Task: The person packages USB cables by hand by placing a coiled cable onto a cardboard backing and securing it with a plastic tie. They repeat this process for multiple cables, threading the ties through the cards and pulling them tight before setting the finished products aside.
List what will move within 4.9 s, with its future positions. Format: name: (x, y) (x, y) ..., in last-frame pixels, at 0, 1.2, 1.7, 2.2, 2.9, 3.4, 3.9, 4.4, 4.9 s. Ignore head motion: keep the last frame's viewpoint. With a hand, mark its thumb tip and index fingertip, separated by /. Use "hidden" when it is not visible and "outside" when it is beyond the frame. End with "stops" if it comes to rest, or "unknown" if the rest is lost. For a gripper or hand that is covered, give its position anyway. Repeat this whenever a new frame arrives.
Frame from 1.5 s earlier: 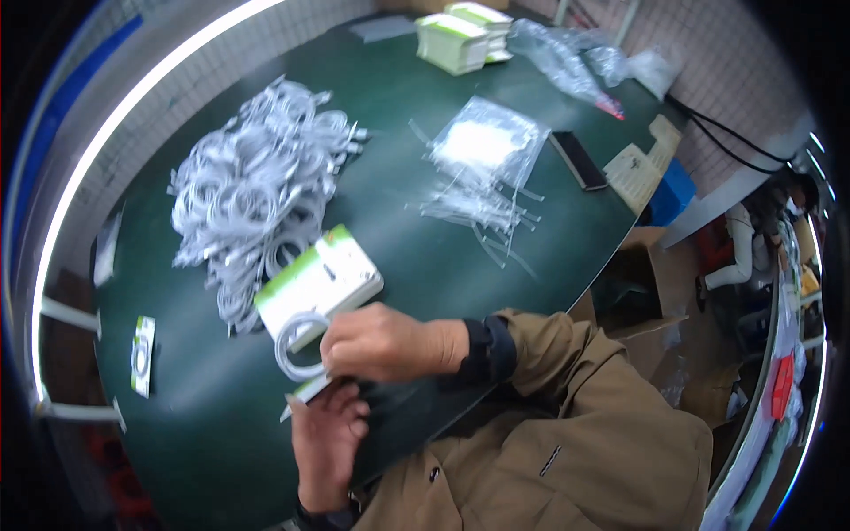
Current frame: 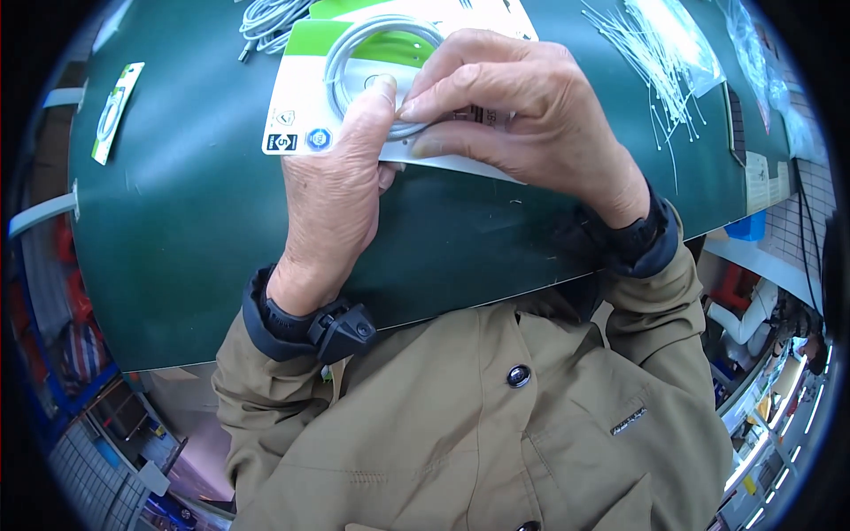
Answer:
coiled white USB cable: (385, 77) (410, 98) (396, 88) (360, 90) (358, 90) (358, 87) (319, 73) (443, 180) (506, 220)
green and white backing card: (385, 104) (406, 128) (395, 101) (396, 100) (397, 100) (398, 95) (352, 70) (422, 147) (461, 196)
white plastic zip tie: hidden hidden hidden hidden hidden hidden (623, 2) outside (522, 7)
left hand: (383, 83)/(379, 65) (380, 85)/(392, 78) (375, 92)/(381, 76) (343, 95)/(335, 74) (342, 96)/(338, 74) (347, 94)/(342, 70) (295, 87)/(284, 49) (389, 174)/(395, 114) (430, 207)/(448, 159)
right hand: (429, 139)/(415, 111) (440, 148)/(428, 127) (425, 143)/(415, 116) (612, 53)/(621, 40) (615, 46)/(619, 43) (621, 40)/(620, 37) (629, 17)/(631, 16) outside (525, 8)/outside

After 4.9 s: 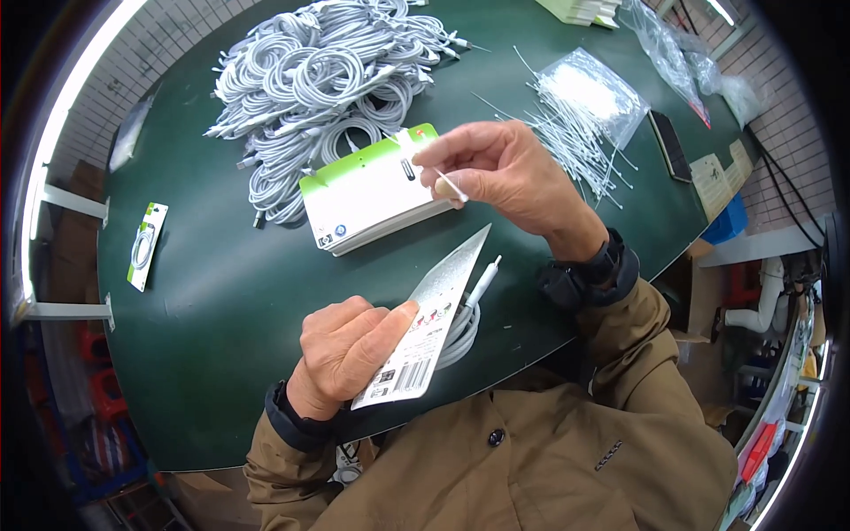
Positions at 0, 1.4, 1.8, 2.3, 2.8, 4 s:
coiled white USB cable: (460, 332) (552, 332) (549, 331) (537, 304) (274, 187) (308, 202)
green and white backing card: (425, 323) (476, 380) (472, 379) (463, 354) (295, 185) (310, 205)
white plastic zip tie: (436, 171) (440, 283) (446, 319) (390, 294) (339, 272) (361, 308)
left hand: (408, 333)/(408, 302) (440, 378)/(462, 344) (439, 373)/(459, 338) (432, 353)/(441, 319) (266, 206)/(247, 182) (302, 221)/(287, 197)
right hand: (436, 174)/(418, 162) (452, 292)/(446, 272) (445, 331)/(442, 316) (434, 269)/(424, 248) (390, 246)/(369, 241) (374, 288)/(358, 288)

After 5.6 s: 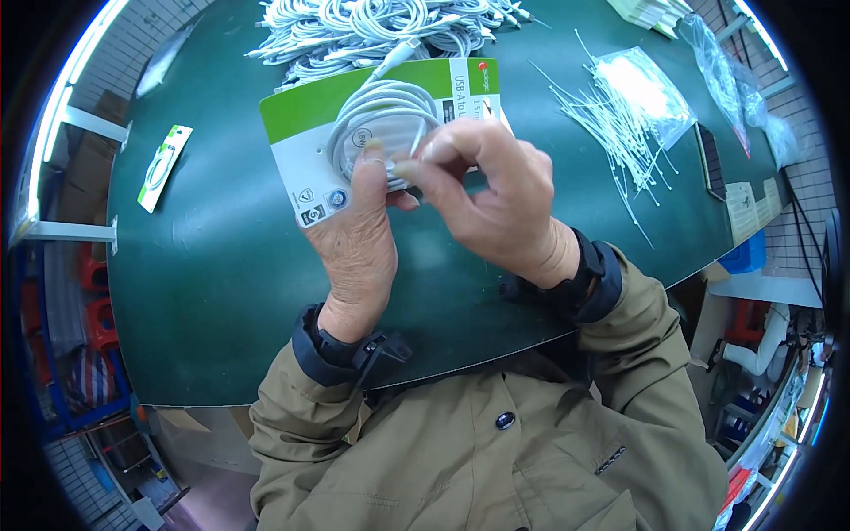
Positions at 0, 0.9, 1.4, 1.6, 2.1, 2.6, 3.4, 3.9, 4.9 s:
coiled white USB cable: (385, 133) (390, 131) (390, 132) (389, 135) (395, 134) (400, 137) (436, 135) (432, 143) (462, 178)
green and white backing card: (381, 138) (387, 134) (382, 135) (381, 137) (387, 136) (391, 136) (430, 139) (438, 137) (467, 172)
white plastic zip tie: (413, 149) (398, 185) (420, 205) (417, 215) (427, 212) (429, 218) (438, 192) (434, 189) (447, 180)
left hand: (371, 145)/(353, 123) (378, 146)/(366, 127) (383, 152)/(351, 117) (378, 152)/(360, 123) (383, 150)/(370, 133) (388, 151)/(379, 138) (431, 165)/(429, 157) (416, 153)/(414, 141) (443, 185)/(440, 167)
right hand: (411, 174)/(417, 158) (430, 201)/(400, 187) (453, 205)/(429, 191) (449, 210)/(428, 197) (443, 199)/(435, 196) (440, 189)/(439, 193) (458, 185)/(445, 173) (529, 89)/(523, 77) (466, 192)/(454, 126)

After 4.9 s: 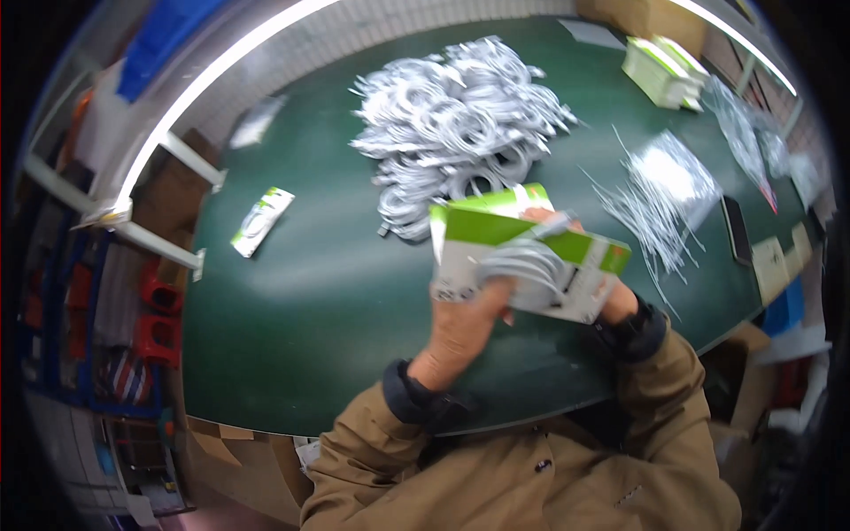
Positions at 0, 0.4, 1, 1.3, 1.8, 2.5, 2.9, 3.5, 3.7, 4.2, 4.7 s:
coiled white USB cable: (525, 269) (515, 347) (389, 233) (394, 232) hidden hidden hidden hidden (503, 256) (497, 219) (475, 225)
green and white backing card: (529, 265) (522, 318) (434, 213) (418, 217) hidden hidden hidden hidden (519, 246) (517, 226) (487, 224)
white plastic zip tie: (514, 271) (517, 268) hidden hidden hidden hidden hidden hidden hidden hidden (488, 256)
thin black cord: hidden hidden hidden hidden hidden outside (575, 528) (663, 480) (714, 438) hidden hidden
left hand: (511, 275)/(509, 261) (515, 301)/(515, 299) (396, 231)/(410, 216) (406, 226)/(410, 202) unknown
right hand: (527, 281)/(519, 228) (518, 235)/(524, 241) (658, 344)/(659, 342) (577, 523)/(581, 524) outside (688, 529)/(689, 527) unknown

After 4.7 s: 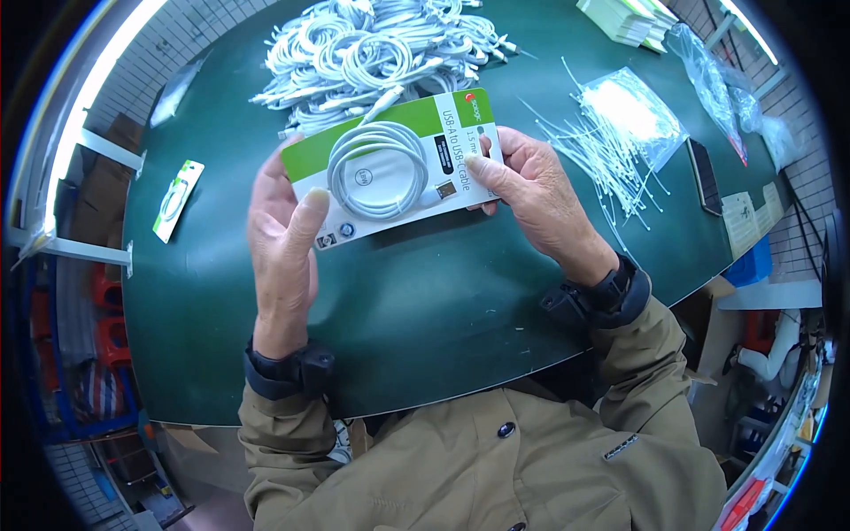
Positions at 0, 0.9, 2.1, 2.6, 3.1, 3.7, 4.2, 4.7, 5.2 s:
coiled white USB cable: (377, 170) (393, 243) (429, 234) (438, 250) (436, 251) (438, 251) (441, 255) (449, 261) (449, 261)
green and white backing card: (392, 167) (412, 226) (429, 217) (462, 233) (458, 234) (462, 237) (466, 239) (476, 247) (478, 249)
white plastic zip tie: (396, 206) (406, 258) hidden hidden (429, 223) (430, 222) (433, 225) (440, 226) (440, 229)
white plastic zip tie: hidden hidden hidden hidden (528, 125) (533, 110) (540, 103) (524, 110) (492, 134)
left hand: (311, 178)/(304, 141) (385, 241)/(380, 202) (398, 238)/(404, 225) (402, 249)/(408, 243) (403, 251)/(407, 245) (404, 252)/(409, 246) (407, 255)/(410, 247) (415, 263)/(422, 255) (417, 265)/(423, 256)
right hand: (470, 155)/(455, 156) (452, 200)/(451, 164) (448, 227)/(464, 211) (566, 136)/(576, 118) (548, 139)/(548, 131) (556, 125)/(553, 118) (550, 112)/(553, 112) (516, 122)/(516, 112) (494, 149)/(480, 128)

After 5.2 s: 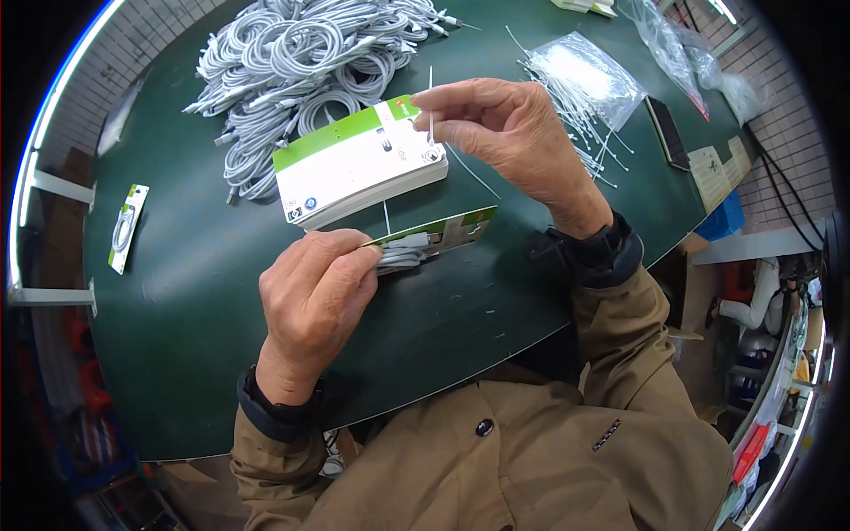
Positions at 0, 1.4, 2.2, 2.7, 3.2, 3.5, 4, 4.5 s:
coiled white USB cable: (401, 254) (421, 270) (422, 267) (430, 272) (394, 283) (397, 283) stops
green and white backing card: (430, 236) (453, 252) (449, 247) (453, 251) (414, 273) (411, 281) stops
white plastic zip tie: (386, 219) (414, 232) hidden hidden (414, 306) (419, 307) (423, 305) (427, 306)
white plastic zip tie: (432, 109) (401, 201) (408, 262) (398, 274) (360, 220) (354, 221) (365, 218) (375, 218)
left hand: (367, 262)/(370, 252) (387, 268)/(391, 265) (385, 268)/(390, 264) (392, 275)/(397, 273) (367, 267)/(371, 251) (373, 263)/(376, 247) (374, 267)/(378, 254) (382, 261)/(383, 250)
right hand: (436, 125)/(418, 104) (392, 171)/(396, 180) (388, 211)/(398, 225) (396, 248)/(390, 241) (407, 193)/(404, 185) (388, 249)/(365, 217) (377, 227)/(383, 217) (386, 214)/(393, 203)

